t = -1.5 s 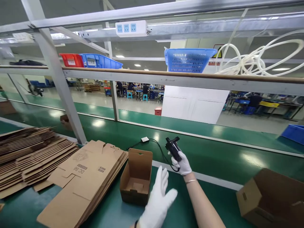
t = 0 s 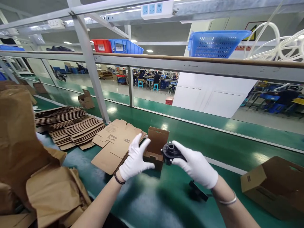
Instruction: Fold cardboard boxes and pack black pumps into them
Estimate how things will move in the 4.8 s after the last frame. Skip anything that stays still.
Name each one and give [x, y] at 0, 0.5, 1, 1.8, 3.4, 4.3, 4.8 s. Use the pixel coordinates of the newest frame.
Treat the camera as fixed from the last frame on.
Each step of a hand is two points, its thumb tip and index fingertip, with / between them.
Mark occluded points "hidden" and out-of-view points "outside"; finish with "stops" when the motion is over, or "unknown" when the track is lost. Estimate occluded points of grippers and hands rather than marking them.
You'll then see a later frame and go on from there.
brown cardboard box: [156, 148] [162, 154] [166, 155] [168, 154] [168, 154] [148, 111] [148, 111]
brown cardboard box: hidden hidden hidden [117, 144] [120, 143] [157, 162] [171, 175]
black pump with cable: [171, 153] [160, 152] [164, 157] [172, 166] [162, 157] hidden hidden
left hand: [156, 168]/[150, 140] [156, 168]/[153, 137] [162, 169]/[157, 140] [160, 169]/[164, 164] [138, 123]/[131, 116] [153, 128]/[156, 130] [155, 138]/[154, 142]
right hand: [172, 159]/[168, 142] [159, 152]/[155, 147] [147, 156]/[151, 154] [209, 163]/[205, 158] [170, 169]/[169, 160] [168, 136]/[170, 130] [189, 144]/[180, 136]

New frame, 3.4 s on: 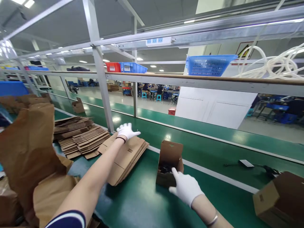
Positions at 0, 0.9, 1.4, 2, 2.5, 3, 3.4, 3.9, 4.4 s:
brown cardboard box: [170, 165] [151, 123] stops
brown cardboard box: [123, 154] [159, 173] [173, 186] [173, 175] [171, 173] [166, 158] [174, 169] [161, 154] [161, 154]
black pump with cable: [272, 171] [272, 171] [272, 171] [272, 171] [272, 171] [272, 171] [272, 171] [196, 143] [184, 143]
left hand: [141, 134]/[135, 127] [155, 139]/[159, 141] [157, 148]/[156, 152] [166, 164]/[169, 155] [166, 165]/[167, 170] [147, 149]/[147, 141] [163, 158]/[167, 154] [165, 169]/[163, 153] [194, 159]/[181, 144]
right hand: [174, 183]/[173, 173] [170, 147]/[172, 140] [190, 154]/[181, 147] [182, 165]/[172, 160] [182, 169]/[177, 174] [188, 162]/[186, 155] [192, 167]/[197, 177] [192, 147]/[202, 147] [189, 161]/[182, 151]

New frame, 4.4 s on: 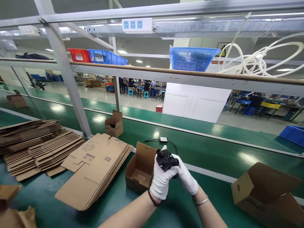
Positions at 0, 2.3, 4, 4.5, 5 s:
brown cardboard box: [141, 168] [160, 170] [162, 173] stops
black pump with cable: [166, 160] hidden [161, 177] [158, 178] hidden
left hand: [179, 167]/[166, 148] [158, 191]/[150, 155] [153, 188]/[155, 184] [154, 180]/[152, 181] [159, 178]/[158, 174]
right hand: [174, 167]/[168, 156] [151, 185]/[152, 182] [165, 171]/[166, 170] [161, 172]/[159, 168] [159, 177]/[158, 175]

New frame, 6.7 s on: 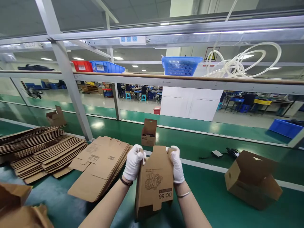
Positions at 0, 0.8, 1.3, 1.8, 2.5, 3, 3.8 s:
brown cardboard box: [154, 181] [153, 170] [154, 171] [155, 159] [159, 173] [147, 159] [147, 159]
black pump with cable: [233, 153] [233, 153] [233, 153] [233, 153] [233, 153] [233, 153] [166, 149]
left hand: [142, 154]/[141, 155] [146, 154]/[150, 151] [144, 155]/[150, 166] [147, 165]/[144, 146] [155, 168]/[153, 149] [141, 151]/[132, 141] [175, 156]/[169, 144]
right hand: [172, 152]/[168, 147] [164, 159]/[160, 150] [164, 163]/[162, 170] [177, 150]/[175, 143] [174, 163]/[173, 163] [190, 156]/[195, 152] unknown

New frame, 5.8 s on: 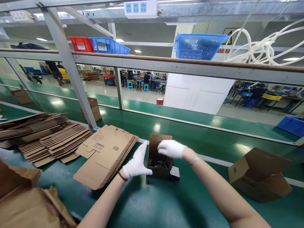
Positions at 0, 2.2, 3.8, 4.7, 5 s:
brown cardboard box: [160, 156] [158, 154] [147, 117] stops
brown cardboard box: [105, 154] [105, 154] [165, 171] [164, 154] [163, 156]
black pump with cable: [161, 165] [155, 160] hidden hidden hidden
left hand: [152, 170]/[150, 139] [150, 158]/[150, 156] [156, 148]/[152, 140] unknown
right hand: [163, 155]/[162, 155] [157, 158]/[156, 157] [181, 147]/[168, 142] [168, 153]/[168, 151] [171, 151]/[166, 150]

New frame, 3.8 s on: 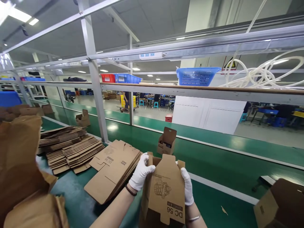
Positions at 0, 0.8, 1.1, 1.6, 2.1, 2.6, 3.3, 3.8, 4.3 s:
brown cardboard box: [164, 190] [165, 172] [164, 175] [162, 164] [165, 174] [156, 169] stops
black pump with cable: hidden [256, 171] [256, 171] [256, 171] [256, 171] [256, 171] [234, 163] [225, 161] [215, 156]
right hand: [185, 167]/[172, 161] [170, 173]/[170, 170] [174, 172]/[169, 169] [183, 163]/[182, 155] [180, 166]/[180, 168] [187, 168]/[192, 163] [196, 171]/[195, 169] [216, 179]/[215, 174] [206, 165]/[210, 160]

